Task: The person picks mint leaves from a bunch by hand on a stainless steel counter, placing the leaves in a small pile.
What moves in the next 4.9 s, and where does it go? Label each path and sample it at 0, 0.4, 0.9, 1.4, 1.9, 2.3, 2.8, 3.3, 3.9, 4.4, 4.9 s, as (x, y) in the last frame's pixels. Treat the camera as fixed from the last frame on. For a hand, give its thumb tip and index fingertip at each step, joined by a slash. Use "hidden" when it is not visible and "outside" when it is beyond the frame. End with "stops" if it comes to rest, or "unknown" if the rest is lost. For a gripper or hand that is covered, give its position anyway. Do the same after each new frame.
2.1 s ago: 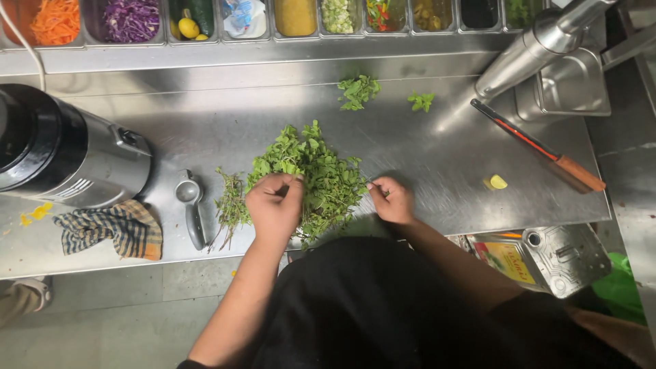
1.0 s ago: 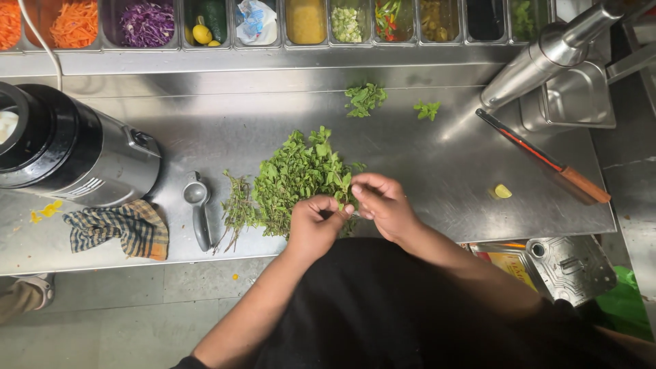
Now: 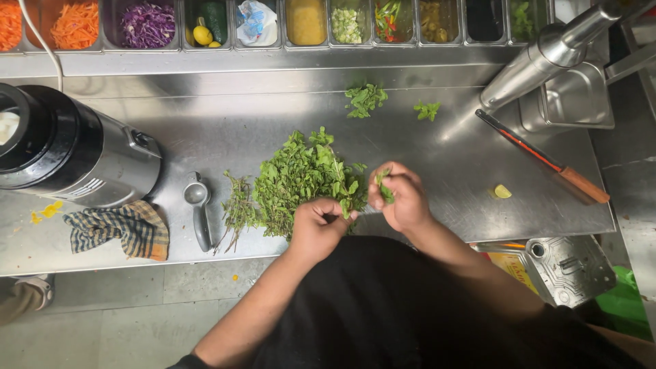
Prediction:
handful of mint leaves: (385, 189) (381, 194) (375, 201) (369, 208) (363, 177) (368, 197) (372, 192) (366, 209) (367, 200) (368, 194) (382, 198)
left hand: (354, 215)/(343, 223) (355, 219)/(348, 224) (343, 213)/(337, 220) (341, 216)/(338, 221) (347, 207)/(343, 213) (345, 208)/(344, 207) (339, 210)/(337, 213) (337, 209)/(339, 214) (341, 208)/(341, 218) (340, 209)/(339, 219) (338, 209)/(335, 213)
right hand: (385, 179)/(380, 180) (370, 180)/(371, 186) (348, 201)/(351, 203) (360, 188)/(358, 193) (361, 189)/(360, 192) (351, 202)/(352, 200) (355, 198)/(353, 199) (361, 192)/(351, 186) (359, 186)/(356, 189) (364, 183)/(361, 186) (384, 172)/(382, 182)

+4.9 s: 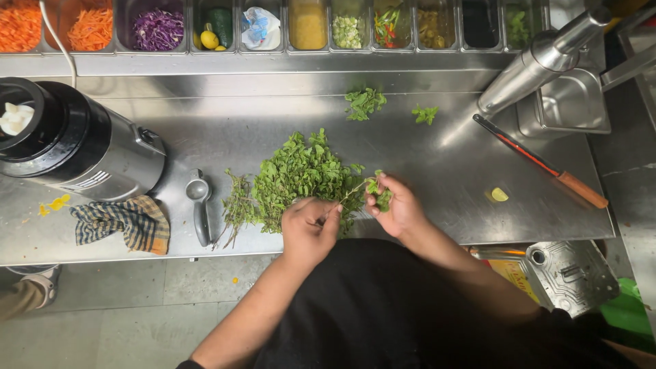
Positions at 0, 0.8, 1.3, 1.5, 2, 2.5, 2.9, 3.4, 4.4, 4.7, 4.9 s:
mint sprig: (354, 191) (340, 198) (339, 197) (337, 196) (252, 164) (241, 190) stops
mint sprig: hidden hidden hidden hidden hidden hidden hidden hidden (330, 178) (346, 173) (354, 176)
left hand: (338, 208)/(335, 211) (321, 197)/(319, 201) (316, 195)/(312, 200) (313, 193)/(309, 201) (249, 177)/(247, 183) (299, 198)/(297, 193) (291, 197)/(283, 197) (284, 197)/(280, 198) (332, 206)/(330, 198) (344, 211)/(337, 205) (347, 214)/(338, 210)
right hand: (385, 174)/(383, 183) (373, 202)/(373, 197) (363, 200)/(359, 194) (362, 200)/(360, 197) (391, 184)/(389, 187) (384, 188)/(382, 194) (388, 189)/(386, 195) (385, 189)/(383, 193) (356, 201)/(351, 196) (365, 193)/(361, 192) (371, 189)/(363, 185)

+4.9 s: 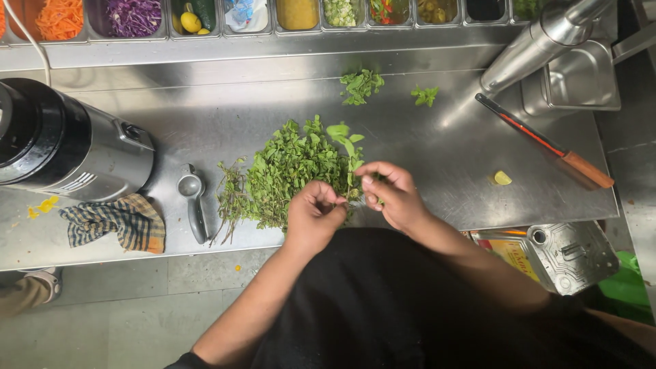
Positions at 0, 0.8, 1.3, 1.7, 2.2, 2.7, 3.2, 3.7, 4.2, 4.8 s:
mint sprig: (350, 166) (371, 169) (364, 175) (367, 178) (371, 182) (393, 180) (412, 175) (420, 177) (395, 167) (342, 172)
handful of mint leaves: (379, 197) (390, 179) (380, 191) (385, 192) (387, 196) (408, 191) (430, 172) (434, 188) (410, 178) (375, 191)
left hand: (344, 207)/(334, 203) (348, 210)/(340, 211) (349, 214)/(337, 216) (350, 217)/(340, 220) (359, 219)/(343, 220) (373, 216)/(372, 211) (404, 188)/(401, 196) (420, 194)/(413, 198) (382, 179)/(375, 190) (334, 188)/(339, 200)
right hand: (368, 180)/(359, 175) (375, 172)/(374, 177) (383, 172)/(376, 176) (383, 171)/(381, 171) (387, 177)/(372, 169) (400, 171)/(398, 172) (417, 166)/(417, 170) (425, 173)/(424, 169) (402, 160)/(402, 167) (376, 173)/(366, 169)

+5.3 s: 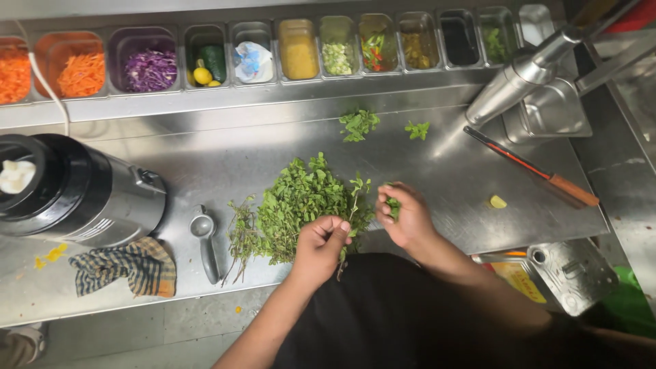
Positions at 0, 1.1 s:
mint sprig: (354, 209) (369, 221)
left hand: (348, 225)/(348, 236) (366, 228)/(359, 240)
right hand: (389, 188)/(387, 189) (379, 200)/(380, 197)

